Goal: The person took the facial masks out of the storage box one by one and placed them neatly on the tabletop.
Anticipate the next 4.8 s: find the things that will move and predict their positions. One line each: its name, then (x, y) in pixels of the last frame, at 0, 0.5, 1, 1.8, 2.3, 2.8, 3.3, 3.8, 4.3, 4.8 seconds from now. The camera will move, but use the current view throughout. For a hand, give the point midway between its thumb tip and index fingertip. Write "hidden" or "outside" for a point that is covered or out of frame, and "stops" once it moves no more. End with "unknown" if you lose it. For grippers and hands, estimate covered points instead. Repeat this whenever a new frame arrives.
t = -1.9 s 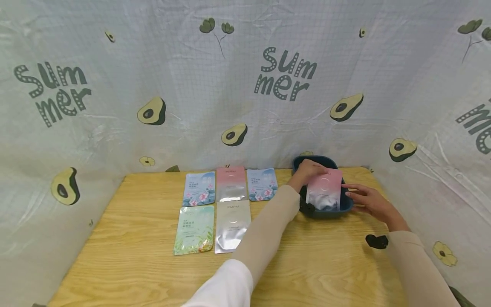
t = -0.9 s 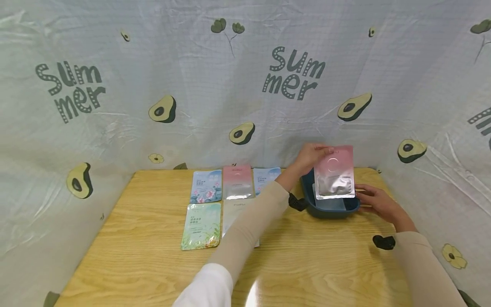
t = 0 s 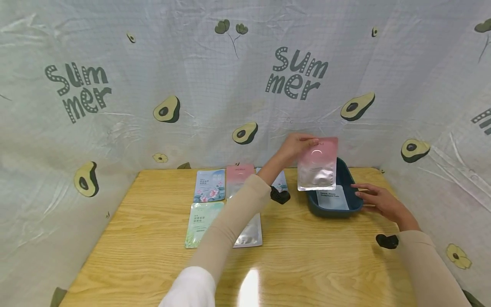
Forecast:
pink and silver facial mask packet: (318, 164) (292, 172) (277, 178) (277, 194) (277, 204) (280, 217) (280, 219) (277, 220) (278, 214) (279, 203)
left hand: (316, 141) (297, 148) (283, 158) (282, 172) (279, 183) (280, 198) (276, 197) (269, 194) stops

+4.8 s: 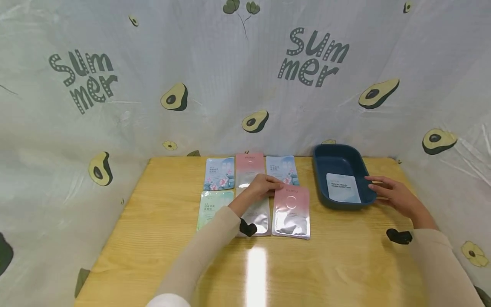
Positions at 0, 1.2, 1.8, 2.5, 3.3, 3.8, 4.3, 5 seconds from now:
pink and silver facial mask packet: (292, 211) (292, 216) (284, 220) (296, 225) stops
left hand: (281, 184) (280, 184) (277, 191) (285, 170) (344, 165) (340, 169) (339, 177) (346, 173)

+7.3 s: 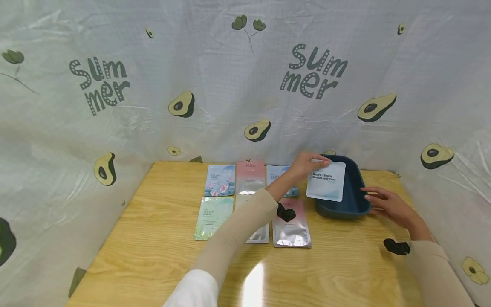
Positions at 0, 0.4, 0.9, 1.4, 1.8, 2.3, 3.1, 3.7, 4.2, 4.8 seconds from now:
pale blue facial mask packet with black text: (326, 181) (316, 184) (298, 184) (276, 190) (258, 192) (242, 201) (216, 222) (207, 240) (207, 254) (209, 259)
left hand: (326, 163) (316, 166) (299, 167) (276, 173) (257, 174) (241, 184) (217, 206) (209, 222) (206, 234) (199, 238)

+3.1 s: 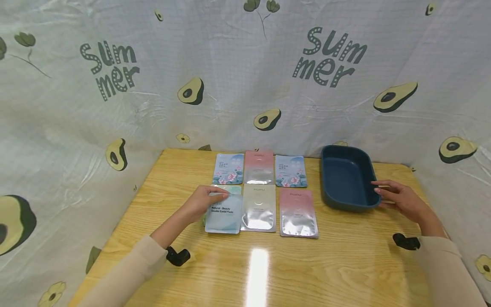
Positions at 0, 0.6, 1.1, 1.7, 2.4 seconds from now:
pale blue facial mask packet with black text: (224, 211) (215, 229) (215, 242) (217, 247) (214, 252)
left hand: (225, 195) (217, 211) (214, 223) (208, 227) (202, 230)

